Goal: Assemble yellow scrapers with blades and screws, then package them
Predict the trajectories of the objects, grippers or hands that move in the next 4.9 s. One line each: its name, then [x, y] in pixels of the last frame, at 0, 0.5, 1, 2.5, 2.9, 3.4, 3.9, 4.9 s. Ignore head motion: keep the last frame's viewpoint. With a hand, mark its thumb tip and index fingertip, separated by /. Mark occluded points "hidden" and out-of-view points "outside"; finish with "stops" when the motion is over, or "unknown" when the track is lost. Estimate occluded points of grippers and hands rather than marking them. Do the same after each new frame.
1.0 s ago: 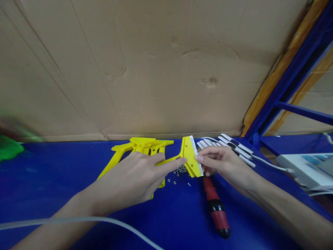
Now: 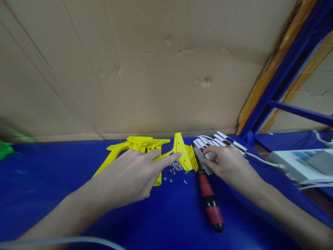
yellow scraper handle: [161, 158] [167, 160] [170, 161] [124, 146] [121, 156] [129, 158] hidden hidden
yellow scraper cover plate: [183, 152] [188, 152] [189, 153] [174, 165] [143, 163] [178, 142] [210, 138] [189, 155]
left hand: [153, 166]/[176, 156] [163, 168]/[183, 153] [161, 170]/[183, 154] [128, 145]/[133, 139] [118, 159]/[126, 149] [130, 151]/[135, 148] [180, 161]/[197, 158] [176, 155]/[189, 152]
right hand: [205, 157]/[203, 156] [191, 165]/[189, 153] [196, 168]/[184, 148] [166, 153]/[173, 153] [136, 153]/[143, 152] [168, 149]/[176, 139] [206, 138]/[202, 142] [194, 152]/[189, 154]

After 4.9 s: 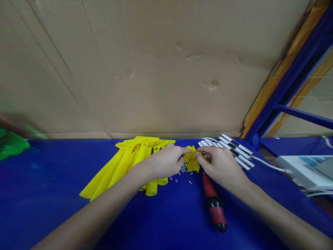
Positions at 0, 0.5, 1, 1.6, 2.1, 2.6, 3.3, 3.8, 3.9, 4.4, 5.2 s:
left hand: [182, 156]/[194, 153] [180, 157]/[191, 150] [187, 169]/[190, 167] [192, 184]/[200, 180] [182, 173]/[181, 176] [178, 180]/[177, 180] [171, 167]/[172, 169] unknown
right hand: [199, 154]/[194, 155] [197, 154]/[193, 155] [204, 152]/[198, 154] [208, 153]/[201, 155] [207, 154]/[201, 156] [207, 154]/[201, 157] [208, 154]/[202, 157] [209, 153]/[203, 157] [209, 153]/[203, 156] [209, 153]/[203, 156] [204, 162]/[215, 174]

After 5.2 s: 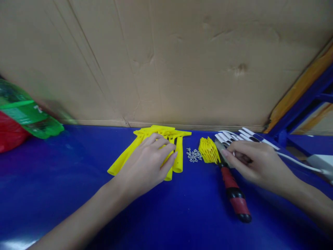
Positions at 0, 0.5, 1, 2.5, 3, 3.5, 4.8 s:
yellow scraper handle: [179, 154] [179, 154] [179, 154] [186, 141] [187, 140] [204, 151] [199, 163]
left hand: [176, 153]/[175, 155] [181, 161]/[181, 163] [183, 170]/[184, 171] [184, 151]/[179, 149] [188, 143]/[185, 133] [191, 159]/[197, 146] [198, 168]/[198, 154]
right hand: [226, 152]/[238, 165] [231, 150]/[228, 155] [235, 149]/[225, 151] [222, 157]/[233, 173] [225, 156]/[236, 172] [227, 134]/[218, 137] [230, 158]/[227, 156]

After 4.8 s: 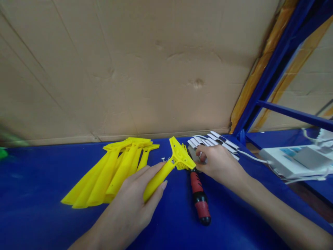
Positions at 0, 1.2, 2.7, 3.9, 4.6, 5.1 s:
yellow scraper handle: [161, 176] [161, 176] hidden [164, 172] [166, 170] [148, 163]
metal scraper blade: [195, 156] [197, 151] [191, 157] [182, 165] [181, 163] [166, 153]
right hand: [200, 162]/[198, 160] [196, 148]/[196, 145] [186, 168]/[190, 153] [175, 172]/[179, 160] [174, 170]/[178, 161] [189, 154]/[186, 151]

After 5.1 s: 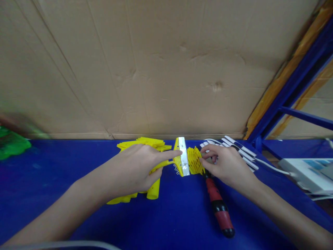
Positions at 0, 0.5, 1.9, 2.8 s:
yellow scraper handle: [163, 164] [166, 168] [171, 170] [172, 171]
metal scraper blade: [184, 156] [186, 161] [192, 164] [194, 165]
yellow scraper cover plate: hidden hidden [218, 156] [200, 162]
left hand: [157, 163]/[179, 154] [160, 167]/[182, 159] [165, 171]/[188, 162] [167, 170]/[190, 162]
right hand: [204, 158]/[200, 155] [205, 160]/[199, 156] [208, 154]/[220, 159] [197, 164]/[203, 167]

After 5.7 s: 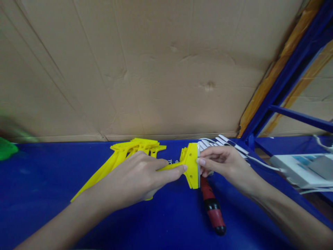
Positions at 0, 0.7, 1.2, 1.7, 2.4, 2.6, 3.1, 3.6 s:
yellow scraper handle: [171, 167] [171, 169] [171, 171] [171, 172] [170, 168] [168, 164] [161, 155] [145, 160]
metal scraper blade: [199, 167] [199, 168] [201, 170] [201, 170] [198, 167] [196, 164] [185, 155] [165, 155]
yellow scraper cover plate: [192, 166] [192, 168] [194, 170] [194, 170] [192, 167] [189, 163] [180, 155] [161, 155]
left hand: [159, 172]/[179, 172] [162, 172]/[179, 173] [164, 171]/[184, 174] [162, 172]/[184, 175] [160, 173]/[184, 172] [156, 168]/[180, 167] [153, 160]/[172, 160] [143, 160]/[158, 158]
right hand: [194, 165]/[196, 163] [190, 168]/[194, 165] [189, 169]/[195, 169] [187, 165]/[197, 169] [192, 163]/[199, 167] [193, 163]/[198, 166] [182, 158]/[185, 163] [183, 170]/[178, 174]

